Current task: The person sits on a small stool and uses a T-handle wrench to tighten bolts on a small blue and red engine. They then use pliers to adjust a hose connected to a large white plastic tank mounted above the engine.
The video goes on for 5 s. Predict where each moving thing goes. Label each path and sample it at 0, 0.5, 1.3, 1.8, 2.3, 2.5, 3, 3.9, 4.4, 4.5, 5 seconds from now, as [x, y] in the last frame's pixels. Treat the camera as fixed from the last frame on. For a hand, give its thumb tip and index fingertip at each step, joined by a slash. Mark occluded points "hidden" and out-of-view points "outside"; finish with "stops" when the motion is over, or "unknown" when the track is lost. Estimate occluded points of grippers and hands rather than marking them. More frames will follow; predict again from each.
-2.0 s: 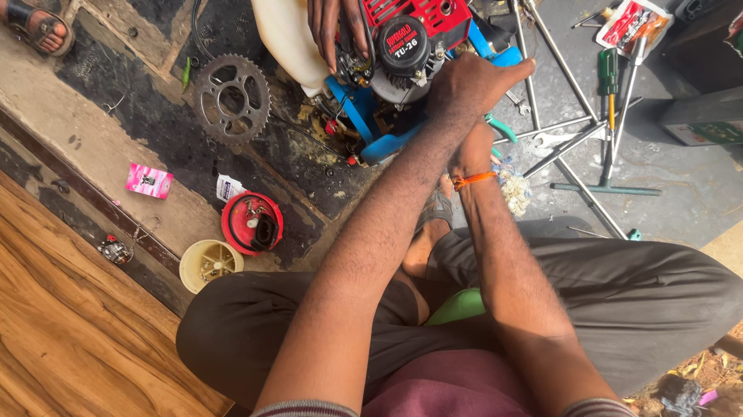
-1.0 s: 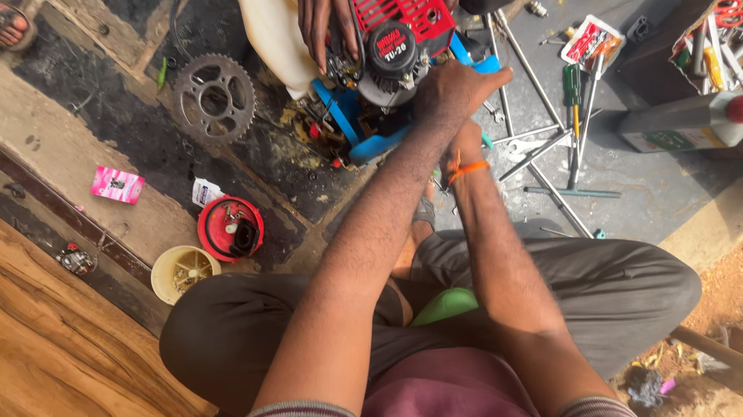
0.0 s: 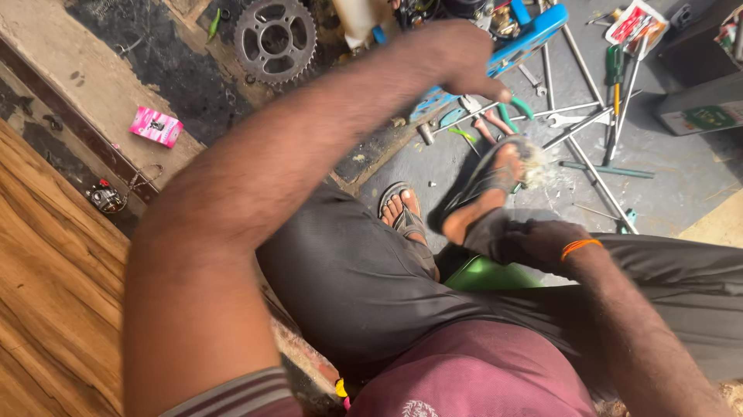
left hand: [500, 99]/[457, 71] [468, 72]/[437, 70] [466, 84]/[433, 83] [474, 82]/[438, 83] [471, 82]/[435, 85] [470, 85]/[435, 86] [471, 84]/[436, 86] [475, 86]/[437, 81] [477, 85]/[438, 76] [477, 85]/[439, 81] [478, 85]/[442, 82]
right hand: [520, 252]/[505, 236] [419, 188]/[417, 174] [449, 102]/[448, 99] [448, 102]/[445, 98] [448, 100]/[445, 97] [445, 102]/[442, 98] [442, 101]/[439, 103] [448, 99]/[436, 106] [450, 97]/[442, 96] [447, 97]/[437, 106] [439, 133]/[439, 120]

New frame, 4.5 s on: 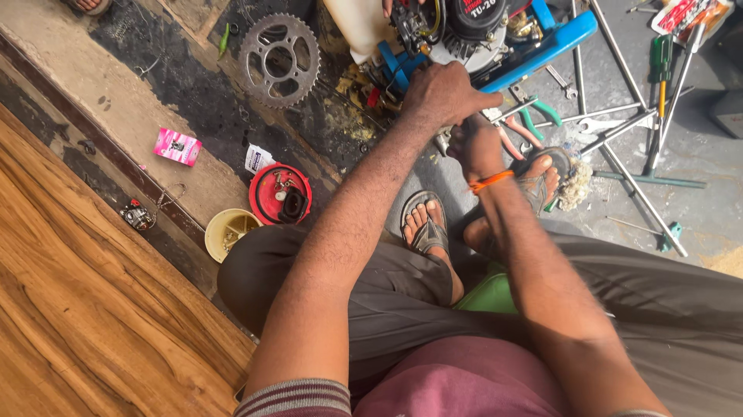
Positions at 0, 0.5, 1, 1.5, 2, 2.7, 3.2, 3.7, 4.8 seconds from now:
left hand: [498, 101]/[458, 94] [499, 101]/[460, 96] [499, 110]/[458, 92] [213, 214]/[256, 202] [203, 259]/[238, 233] stops
right hand: [467, 110]/[457, 118] [461, 144]/[461, 129] [455, 141]/[459, 135] [476, 136]/[470, 132] [495, 115]/[490, 109] [484, 110]/[485, 103] [482, 106]/[482, 102] [483, 99]/[473, 104] [481, 81]/[472, 92]

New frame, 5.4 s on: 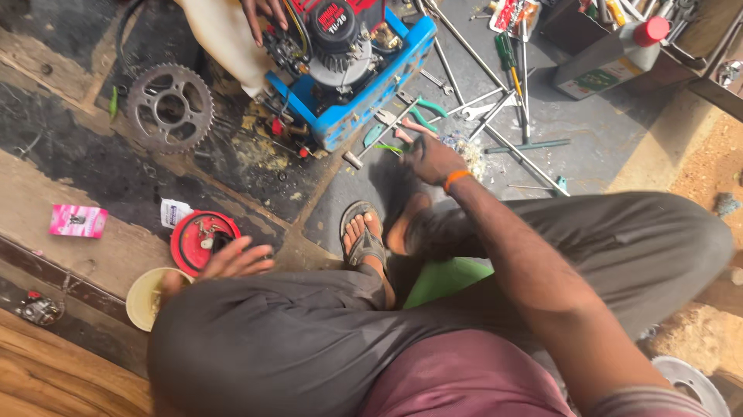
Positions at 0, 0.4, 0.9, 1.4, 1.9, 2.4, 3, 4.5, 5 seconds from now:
T-handle socket wrench with dark green handle: [526, 98] [526, 98] [531, 99] [544, 92] [525, 154] [456, 170] stops
left hand: [174, 268]/[233, 237] [195, 263]/[226, 229] [340, 116]/[299, 97] [363, 97]/[325, 109] [470, 222]/[434, 177] [410, 148]/[434, 156] [415, 157]/[428, 163] [444, 156]/[453, 171] [439, 156]/[451, 169]
right hand: [398, 155]/[414, 149] [502, 133]/[511, 136] [525, 121]/[536, 111] [542, 106]/[533, 114] [571, 160]/[528, 175] [476, 204]/[476, 194] [470, 213]/[477, 197] [504, 211]/[495, 220] [497, 210]/[487, 220]

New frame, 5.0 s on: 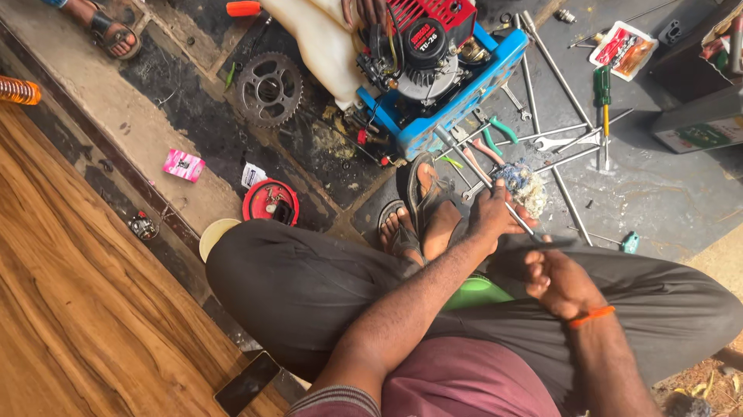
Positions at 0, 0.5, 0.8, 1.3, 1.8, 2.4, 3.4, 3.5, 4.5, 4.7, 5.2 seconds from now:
T-handle socket wrench with dark green handle: [503, 199] [501, 194] [503, 195] [499, 197] [501, 196] [499, 198] [496, 197] [496, 197] [538, 167] [540, 164] [547, 164]
left hand: [500, 180]/[510, 197] [501, 178]/[509, 194] [500, 175]/[509, 192] [496, 173]/[504, 188] [494, 169]/[504, 186] [486, 167]/[499, 185] [459, 158]/[489, 184] [460, 156]/[486, 184] [516, 127]/[537, 140] [527, 139]/[545, 152] [550, 144]/[557, 159]
right hand: [550, 249]/[537, 257] [564, 235]/[539, 251] [551, 249]/[567, 245] [558, 253]/[539, 271] [572, 243]/[582, 235] [530, 223]/[525, 238] [507, 240]/[525, 225] [507, 235]/[526, 231] [562, 203]/[574, 199] [565, 198]/[569, 204] [606, 228]/[605, 202]

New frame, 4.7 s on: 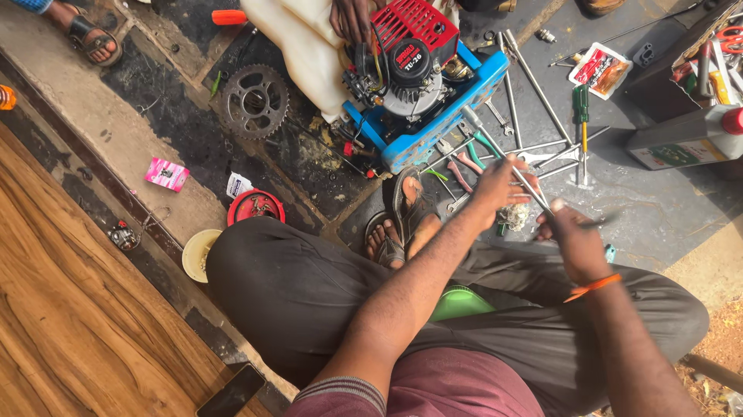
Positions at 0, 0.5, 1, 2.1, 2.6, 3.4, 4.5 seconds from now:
left hand: [509, 154]/[527, 167] [531, 160]/[539, 174] [529, 149]/[536, 165] [524, 144]/[532, 160] stops
right hand: [546, 212]/[549, 218] [585, 242]/[584, 217] [553, 275]/[527, 251] [588, 225]/[596, 221] [593, 236]/[596, 223] [568, 219]/[594, 200] [558, 206]/[555, 224]

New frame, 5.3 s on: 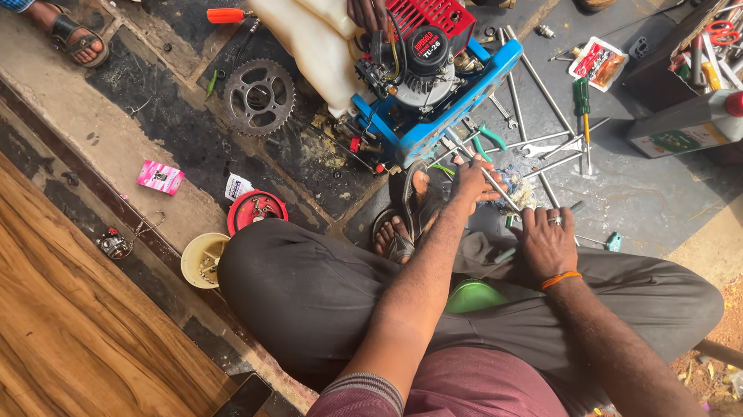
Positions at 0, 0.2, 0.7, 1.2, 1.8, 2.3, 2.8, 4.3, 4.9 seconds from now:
T-handle socket wrench with dark green handle: [496, 190] [499, 190] [516, 186] [510, 183] [501, 191] stops
left hand: [480, 149]/[494, 163] [489, 155]/[501, 168] [528, 176]/[512, 174] [521, 172]/[510, 176] [498, 164]/[503, 177] [495, 160]/[503, 175] [494, 157]/[499, 172] [488, 151]/[498, 166] [487, 146]/[496, 161]
right hand: [516, 228]/[534, 217] [517, 214]/[517, 222] [557, 201]/[535, 224] [539, 262]/[519, 247] [553, 236]/[546, 211] [541, 250]/[529, 234] [532, 261]/[509, 243] [558, 231]/[568, 219] [532, 218]/[542, 208]

